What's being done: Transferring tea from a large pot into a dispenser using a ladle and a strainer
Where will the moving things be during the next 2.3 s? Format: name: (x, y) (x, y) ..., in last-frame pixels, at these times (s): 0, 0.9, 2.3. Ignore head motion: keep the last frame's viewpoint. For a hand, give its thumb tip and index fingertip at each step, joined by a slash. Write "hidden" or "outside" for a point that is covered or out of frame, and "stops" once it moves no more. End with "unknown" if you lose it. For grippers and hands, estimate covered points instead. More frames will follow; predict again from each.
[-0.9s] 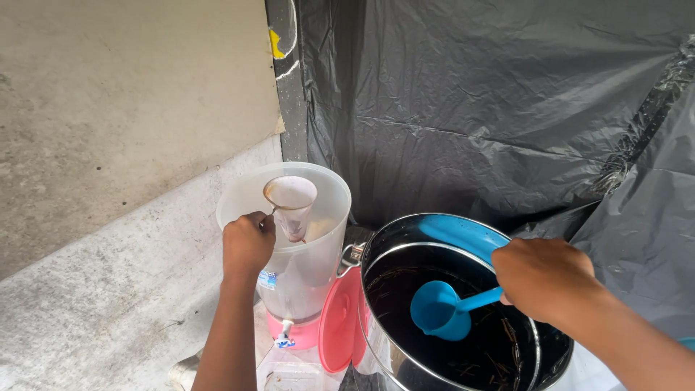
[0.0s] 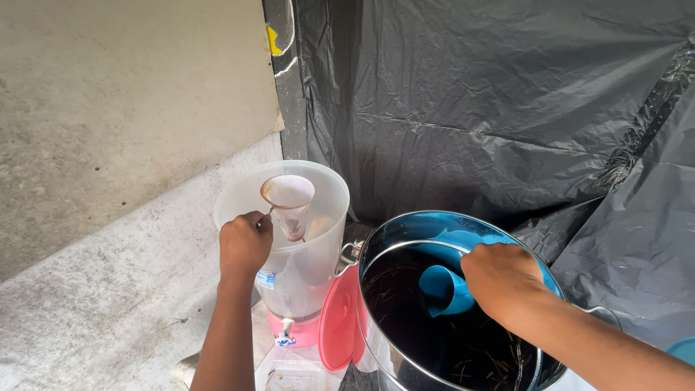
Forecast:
right hand: (513, 286)/(492, 296) (502, 302)/(490, 324) (517, 292)/(507, 297)

